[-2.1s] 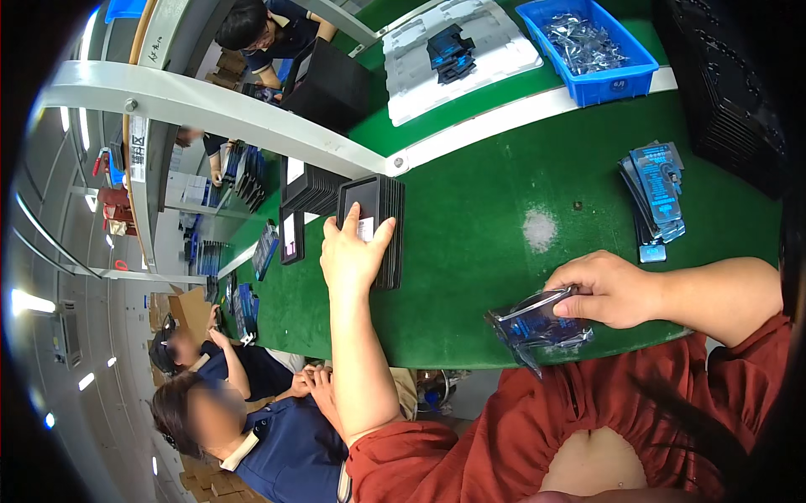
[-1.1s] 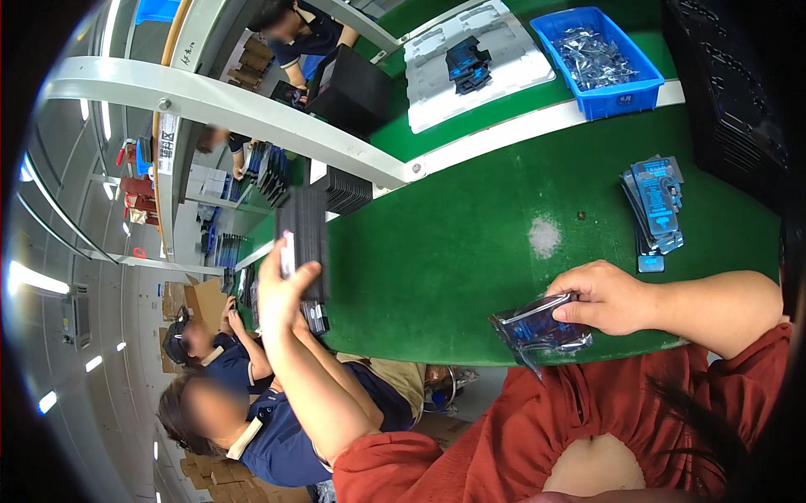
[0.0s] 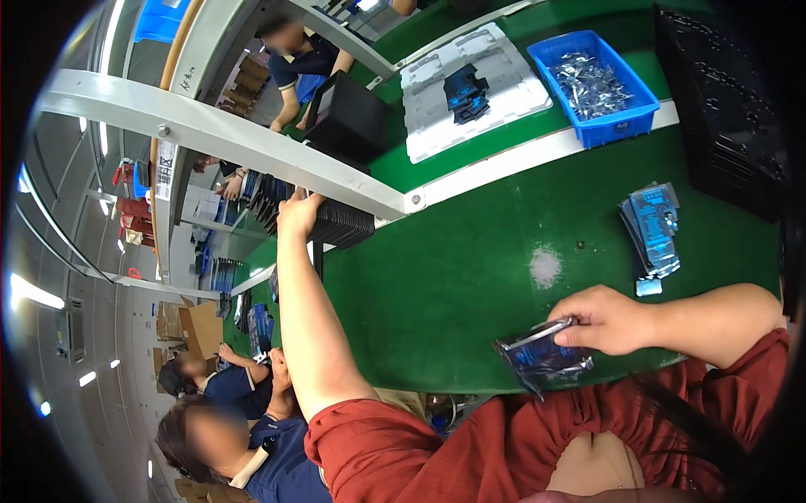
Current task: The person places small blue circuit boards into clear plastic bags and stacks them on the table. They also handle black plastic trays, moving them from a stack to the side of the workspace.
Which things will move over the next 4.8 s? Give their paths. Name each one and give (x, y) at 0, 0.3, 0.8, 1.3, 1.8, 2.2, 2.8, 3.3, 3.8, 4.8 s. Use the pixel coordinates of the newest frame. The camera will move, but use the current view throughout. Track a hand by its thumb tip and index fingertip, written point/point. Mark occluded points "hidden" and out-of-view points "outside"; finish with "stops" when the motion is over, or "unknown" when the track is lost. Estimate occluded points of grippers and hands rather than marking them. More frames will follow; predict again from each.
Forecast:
clear anti-static bag: (544, 355) (544, 336) (543, 325) (543, 314) (573, 315) (574, 348) (533, 286) (556, 306) (566, 309) (553, 278)
blue and black circuit board: (542, 356) (543, 334) (542, 323) (540, 312) (571, 312) (573, 338) (529, 282) (550, 299) (562, 303) (644, 210)
left hand: (322, 192)/(301, 186) (299, 181)/(292, 177) (291, 196)/(286, 182) (294, 201)/(301, 198) (558, 277)/(557, 272) (578, 299)/(574, 298) (508, 235)/(515, 236) (524, 260)/(531, 252) (536, 265)/(542, 259) (533, 254)/(533, 232)
right hand: (559, 342)/(552, 330) (556, 325)/(551, 315) (556, 313)/(551, 304) (558, 301)/(550, 292) (572, 303)/(581, 287) (599, 315)/(604, 304) (599, 72)/(587, 59) (567, 304)/(557, 281) (580, 294)/(573, 284) (636, 173)/(629, 170)

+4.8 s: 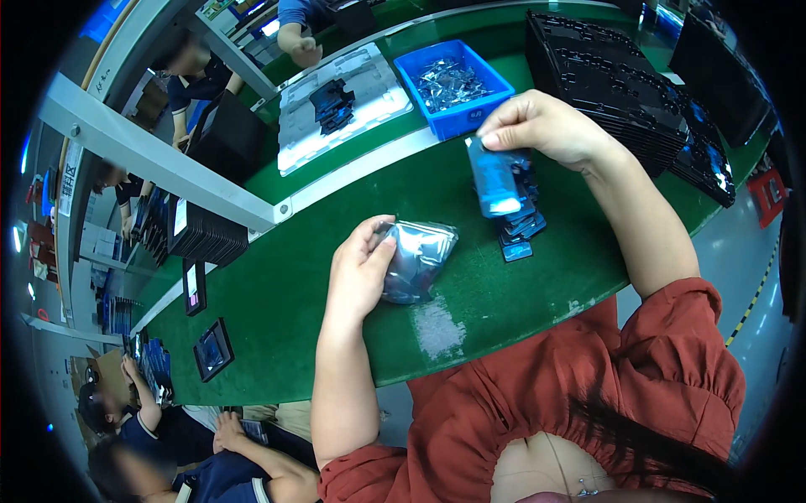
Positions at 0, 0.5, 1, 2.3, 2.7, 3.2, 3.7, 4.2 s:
clear anti-static bag: (417, 260) (399, 237) stops
clear anti-static bag: (213, 348) (213, 348) hidden (203, 353) (367, 272) (454, 221) (422, 206) (473, 271)
blue and black circuit board: hidden hidden hidden (205, 353) (345, 272) (438, 240) (411, 223) (456, 273)
left hand: (393, 241)/(392, 222) (293, 218)/(279, 210) (211, 343)/(196, 326) (183, 344)/(173, 335) (310, 241)/(297, 181) (421, 220)/(415, 187) (394, 230)/(394, 206) (437, 240)/(433, 230)
right hand: (482, 143)/(478, 145) (496, 150)/(493, 131) (484, 197)/(478, 179) (479, 224)/(472, 210) (449, 277)/(420, 216) (460, 190)/(454, 197) (456, 202)/(452, 205) (452, 245)/(461, 240)

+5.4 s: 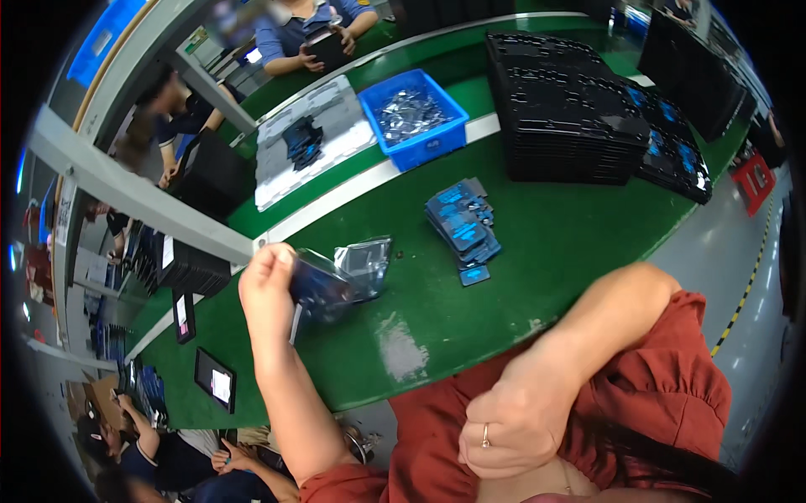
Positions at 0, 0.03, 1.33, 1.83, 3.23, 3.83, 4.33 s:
clear anti-static bag: (364, 265) (364, 265) (364, 265) (364, 265) (374, 275) (385, 291) (381, 276)
clear anti-static bag: (319, 285) (308, 287) (367, 269) (359, 270) (365, 276) (376, 294) (372, 280)
blue and black circuit board: (317, 287) (307, 287) (360, 271) (396, 187) (528, 76) (594, 81) (550, 36)
left hand: (309, 266)/(315, 275) (277, 251)/(286, 256) (331, 232)/(339, 235) (336, 239)/(339, 241) (344, 249)/(356, 231) (369, 295)/(366, 275) (361, 274)/(355, 261)
right hand: (474, 424)/(481, 405) (484, 447)/(488, 428) (392, 247)/(382, 237) (408, 142)/(406, 155) (546, 112)/(494, 53) (613, 122)/(564, 63) (557, 66)/(522, 29)

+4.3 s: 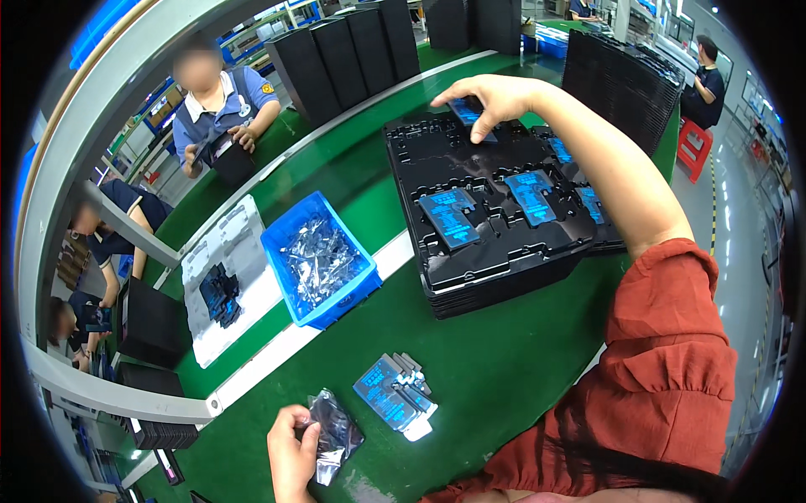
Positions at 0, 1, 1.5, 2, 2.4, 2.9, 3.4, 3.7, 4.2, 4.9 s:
clear anti-static bag: (334, 435) (325, 427) (324, 421) (326, 415) (322, 415) (315, 414) (298, 412) (288, 409) (296, 400) (313, 401)
clear anti-static bag: (327, 431) (316, 411) (316, 405) (317, 398) (313, 397) (305, 398) (287, 398) (278, 395) (285, 388) (303, 383)
large black molded tray: (485, 192) (485, 192) (485, 192) (482, 176) (482, 171) (482, 168) (591, 145) (589, 173) (611, 200) (611, 200)
blue and black circuit board: (469, 113) (422, 143) (422, 143) (422, 143) (422, 143) (416, 138) (548, 113) (552, 139) (562, 144) (562, 144)
blue and black circuit board: (450, 216) (450, 216) (452, 205) (449, 202) (449, 202) (444, 193) (572, 157) (570, 190) (613, 212) hidden
blue and black circuit board: (530, 196) (530, 196) (530, 196) (530, 196) (530, 196) (528, 167) (626, 160) (620, 187) (636, 198) (636, 198)
blue and black circuit board: (474, 121) (488, 130) (488, 130) (488, 130) (488, 130) (482, 114) (596, 111) (595, 139) (604, 148) (604, 148)
left hand: (315, 427)/(306, 418) (307, 415)/(301, 398) (305, 408)/(301, 389) (305, 403)/(300, 386) (304, 402)/(298, 386) (296, 401)/(289, 386) (277, 398)/(271, 384) (270, 400)/(261, 388) (278, 395)/(269, 381) (292, 394)/(286, 382)
right hand: (481, 145)/(434, 104) (468, 251)/(429, 215) (472, 229)/(457, 191) (549, 186)/(563, 175) (552, 182)/(570, 171) (554, 152)/(550, 143) (646, 161)/(636, 153) (642, 188)/(641, 176) (616, 254)/(612, 235) (430, 406)/(360, 376)

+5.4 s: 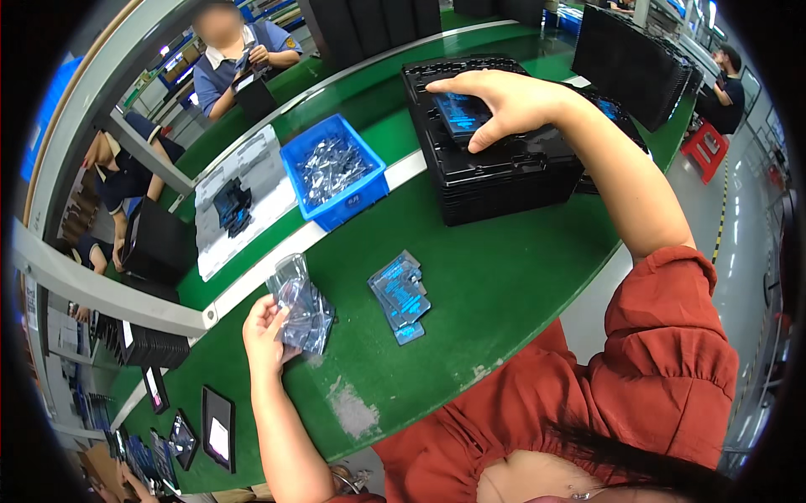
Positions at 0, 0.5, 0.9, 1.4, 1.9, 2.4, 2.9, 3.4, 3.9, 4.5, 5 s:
clear anti-static bag: (306, 316) (297, 325) (297, 325) (299, 326) (299, 313) (297, 308) (295, 310) (298, 316) (325, 296) (328, 295) (320, 302)
clear anti-static bag: (297, 301) (290, 310) (288, 312) (289, 312) (290, 298) (288, 293) (287, 295) (292, 301) (319, 291) (323, 290) (314, 296)
large black molded tray: (489, 126) (489, 126) (489, 126) (489, 126) (487, 119) (490, 85) (607, 131) (591, 129) hidden hidden hidden
blue and black circuit board: (461, 119) (463, 131) (463, 131) (463, 131) (463, 131) (468, 101) (600, 143) (585, 142) hidden hidden hidden
blue and black circuit board: (461, 117) (537, 118) (537, 118) (537, 118) (537, 118) (553, 87) (648, 153) (627, 150) hidden hidden hidden
blue and black circuit board: (461, 114) (528, 81) (511, 76) (492, 72) (492, 72) (497, 38) (623, 103) (602, 104) hidden hidden hidden
blue and black circuit board: (460, 112) (526, 78) (474, 61) (435, 79) (435, 79) (440, 54) (581, 97) (563, 96) hidden hidden hidden
blue and black circuit board: hidden hidden hidden hidden hidden hidden hidden hidden hidden (243, 209) (261, 163)
blue and black circuit board: hidden hidden hidden hidden hidden hidden hidden hidden hidden (234, 213) (243, 171)
blue and black circuit board: hidden hidden hidden hidden hidden hidden hidden hidden hidden (236, 209) (251, 164)
blue and black circuit board: hidden hidden hidden hidden hidden hidden hidden hidden hidden (235, 207) (252, 161)
left hand: (286, 310)/(281, 298) (279, 315)/(272, 302) (276, 316)/(271, 302) (280, 317)/(273, 306) (280, 308)/(274, 295) (277, 304)/(274, 293) (278, 305)/(274, 294) (281, 310)/(275, 298) (308, 302)/(298, 288) (308, 303)/(301, 291) (301, 308)/(292, 296)
right hand: (481, 142)/(431, 82) (548, 113)/(502, 59) (487, 87)/(453, 49) (464, 135)/(440, 107) (548, 116)/(557, 109) (559, 81)/(555, 61) (657, 152)/(651, 136) (642, 152)/(645, 140) (267, 194)/(231, 160) (241, 224)/(215, 199) (282, 180)/(224, 160)

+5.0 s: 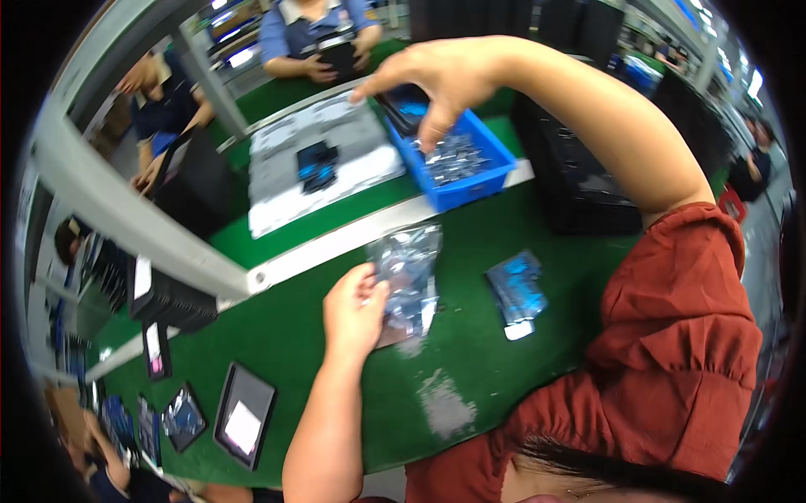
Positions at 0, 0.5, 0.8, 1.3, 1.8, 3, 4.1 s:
clear anti-static bag: (407, 283) (388, 292) (376, 299) (369, 306) (370, 305) (370, 277) (369, 280)
clear anti-static bag: (402, 275) (384, 274) (370, 281) (362, 289) (362, 288) (363, 259) (361, 265)
large black molded tray: (582, 157) (582, 157) (582, 157) (582, 157) (582, 157) (578, 145) (667, 172)
blue and black circuit board: (408, 113) (585, 158) (585, 158) (585, 158) (585, 158) (585, 158) (676, 182)
blue and black circuit board: (407, 111) (622, 146) (644, 166) (646, 170) (646, 170) (646, 170) (705, 201)
blue and black circuit board: (407, 108) (618, 143) (642, 160) (622, 114) (622, 114) (622, 114) (692, 153)
blue and black circuit board: (405, 106) (616, 141) (640, 157) (583, 96) (565, 103) (565, 103) (662, 138)
left hand: (383, 285)/(374, 270) (368, 283)/(363, 266) (359, 288)/(350, 271) (351, 292)/(344, 277) (351, 292)/(344, 275) (351, 273)/(348, 261) (353, 275)/(329, 249)
right hand: (431, 140)/(360, 94) (613, 174)/(586, 107) (639, 190)/(615, 125) (583, 124)/(556, 73) (583, 143)/(568, 106) (638, 166)/(645, 165) (710, 201)/(706, 188)

